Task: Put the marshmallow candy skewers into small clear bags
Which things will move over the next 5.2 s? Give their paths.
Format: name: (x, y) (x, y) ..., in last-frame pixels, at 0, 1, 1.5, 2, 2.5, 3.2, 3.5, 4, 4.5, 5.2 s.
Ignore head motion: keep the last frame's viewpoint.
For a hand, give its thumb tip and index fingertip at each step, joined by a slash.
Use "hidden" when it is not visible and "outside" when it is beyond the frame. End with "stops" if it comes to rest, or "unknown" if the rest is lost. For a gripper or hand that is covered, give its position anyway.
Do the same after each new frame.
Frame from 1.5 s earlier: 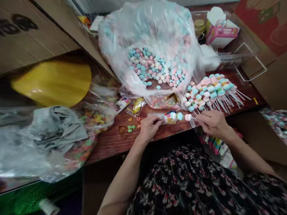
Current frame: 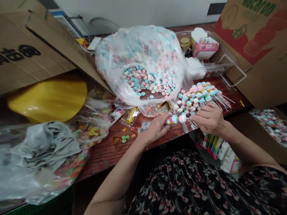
pastel marshmallow skewer: (173, 119) (171, 126) (171, 126) (168, 128) (166, 124) (164, 135) (164, 134) (164, 127) (164, 131) (164, 131)
small clear printed bag: (168, 121) (166, 127) (167, 128) (167, 129) (164, 126) (160, 139) (161, 136) (162, 128) (162, 134) (162, 132)
left hand: (169, 125)/(174, 118) (169, 131)/(167, 128) (173, 136)/(173, 127) (168, 130)/(168, 127) (168, 129)/(169, 121) (161, 157)/(161, 146) (170, 149)/(172, 138) (168, 131)/(166, 129) (164, 145)/(172, 128) (169, 141)/(172, 120)
right hand: (194, 118)/(193, 120) (190, 124)/(192, 127) (190, 122)/(191, 124) (183, 124)/(184, 125) (181, 118)/(181, 121) (179, 123)/(178, 122) (174, 133)/(175, 131) (172, 126)/(171, 126) (172, 122)/(173, 123) (170, 131)/(172, 131)

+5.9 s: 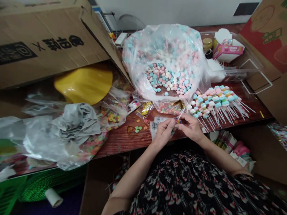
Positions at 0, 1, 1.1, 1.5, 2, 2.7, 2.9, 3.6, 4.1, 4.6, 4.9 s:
pastel marshmallow skewer: (174, 124) (170, 123) (172, 123) (169, 129) (163, 137) (151, 146) (120, 159) (124, 151) (153, 135) (144, 128) (147, 134)
small clear printed bag: (174, 125) (170, 123) (172, 123) (169, 132) (163, 139) (151, 147) (120, 162) (125, 154) (153, 136) (144, 131) (146, 136)
gold twist tie: hidden hidden hidden hidden hidden hidden hidden (138, 114) (153, 118) (148, 120) (145, 121)
left hand: (175, 121)/(177, 126) (173, 123)/(170, 124) (175, 124)/(171, 121) (170, 123)/(171, 122) (168, 126)/(169, 132) (152, 145)/(155, 145) (122, 149)/(123, 149) (122, 141)/(125, 141) (160, 120)/(160, 124) (148, 118)/(148, 119) (149, 124)/(150, 125)
right hand: (178, 123)/(179, 120) (175, 121)/(174, 121) (176, 119)/(175, 121) (178, 116)/(179, 108) (167, 121)/(168, 124) (154, 136)/(158, 140) (143, 128)/(143, 131) (140, 116)/(141, 118) (162, 120)/(155, 123) (175, 112)/(172, 114) (167, 118)/(167, 119)

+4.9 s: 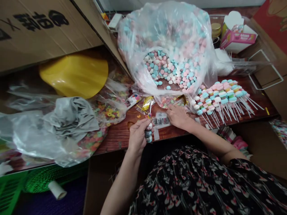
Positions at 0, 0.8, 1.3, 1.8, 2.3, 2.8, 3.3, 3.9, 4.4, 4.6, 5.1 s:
pastel marshmallow skewer: (149, 131) (165, 129) (170, 129) (171, 127) (171, 143) (170, 148) (177, 137) (184, 126) (146, 158) (122, 171) hidden
small clear printed bag: (149, 133) (164, 131) (169, 131) (170, 129) (169, 144) (169, 148) (177, 138) (185, 126) (146, 158) (122, 171) hidden
gold twist tie: (147, 117) (164, 118) (173, 119) (169, 114) (180, 131) hidden hidden hidden hidden hidden hidden
small clear printed bag: hidden hidden hidden hidden hidden hidden hidden hidden (168, 123) (168, 123) (171, 117)
left hand: (152, 120)/(152, 121) (168, 121)/(169, 123) (174, 121)/(174, 123) (175, 119)/(174, 123) (185, 138)/(181, 142) (186, 154)/(183, 154) (180, 124)/(182, 125) (172, 126)/(169, 104) (138, 162)/(143, 155) (119, 173)/(122, 166) (166, 129)/(168, 125)
right hand: (170, 114)/(169, 115) (174, 121)/(164, 120) (180, 121)/(169, 118) (178, 122)/(177, 118) (185, 135)/(185, 139) (187, 150)/(185, 149) (184, 109)/(182, 110) (177, 127)/(172, 121) (142, 156)/(144, 159) (138, 159)/(134, 157) (181, 123)/(178, 123)

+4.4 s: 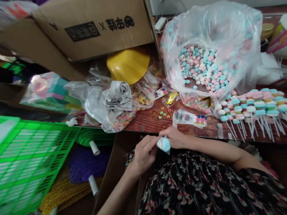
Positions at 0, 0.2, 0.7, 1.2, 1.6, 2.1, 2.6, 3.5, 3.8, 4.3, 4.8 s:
pastel marshmallow skewer: (164, 144) (142, 148) hidden hidden hidden hidden hidden hidden hidden hidden hidden
small clear printed bag: (164, 144) (142, 148) hidden hidden hidden hidden hidden hidden hidden hidden hidden
pastel marshmallow skewer: hidden hidden hidden hidden (271, 105) (270, 105) (270, 103) (223, 110) (219, 112) (207, 119) (201, 119)
small clear printed bag: (189, 119) (189, 119) (193, 114) (193, 113) (193, 114) (192, 114) (192, 114) (193, 114) (193, 114) stops
left hand: (157, 145)/(163, 140) (139, 149)/(143, 144) (185, 124)/(187, 121) (189, 118)/(189, 118) (190, 117)/(191, 117) (189, 119)/(190, 117) (187, 119)/(190, 120) (189, 116)/(189, 118) (189, 116)/(189, 117) (189, 116)/(189, 117) (191, 121)/(194, 115)
right hand: (161, 141)/(161, 145) (157, 143)/(154, 140) (203, 122)/(200, 121) (280, 117)/(274, 117) (276, 119)/(275, 117) (277, 121)/(273, 120) (273, 122)/(271, 121) (236, 124)/(233, 124) (234, 125)/(231, 124) (230, 127)/(225, 127) (223, 127)/(217, 128)

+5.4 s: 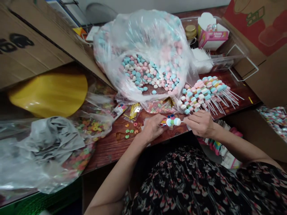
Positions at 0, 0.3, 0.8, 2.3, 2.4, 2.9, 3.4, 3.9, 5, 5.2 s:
pastel marshmallow skewer: (170, 122) (170, 122) (169, 120) (171, 128) (171, 128) (171, 128) (169, 128) (169, 124) (168, 126) (167, 127)
small clear printed bag: (163, 122) (164, 123) (163, 122) (165, 130) (164, 129) (167, 129) (167, 128) (166, 126) (165, 127) (165, 128)
left hand: (169, 126)/(167, 121) (165, 123)/(163, 122) (166, 124)/(164, 121) (172, 139)/(171, 134) (171, 139)/(170, 135) (174, 138)/(173, 132) (172, 134)/(172, 130) (168, 132)/(170, 122) (165, 131)/(163, 131) (167, 132)/(165, 130)
right hand: (188, 122)/(185, 123) (188, 124)/(186, 126) (188, 119)/(184, 121) (186, 122)/(184, 124) (187, 122)/(185, 125) (184, 123)/(183, 125) (181, 125)/(179, 126) (179, 123)/(177, 123) (180, 124)/(179, 124) (179, 125)/(178, 126)

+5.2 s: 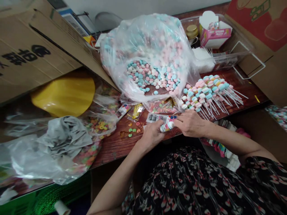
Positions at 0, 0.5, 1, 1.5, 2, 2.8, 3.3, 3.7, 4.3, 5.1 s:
pastel marshmallow skewer: (167, 127) (167, 130) (168, 134) (167, 132) (165, 128) (163, 134) (164, 130) (161, 126) (155, 131) (155, 118)
small clear printed bag: (165, 128) (164, 131) (166, 135) (166, 133) (164, 128) (162, 134) (162, 132) (159, 128) (153, 133) (151, 117)
left hand: (167, 131)/(165, 129) (171, 139)/(171, 133) (167, 152)/(163, 144) (172, 146)/(170, 139) (170, 133)/(166, 132) (166, 148)/(171, 133) (171, 143)/(169, 137) (167, 137)/(165, 133) (163, 141)/(158, 137) unknown
right hand: (178, 124)/(177, 125) (179, 127)/(179, 129) (177, 127)/(177, 126) (177, 129)/(178, 129) (174, 126)/(176, 127) (176, 131)/(173, 131) (174, 127)/(174, 130) (170, 120)/(169, 121) (163, 124)/(165, 126) (170, 117)/(166, 118)

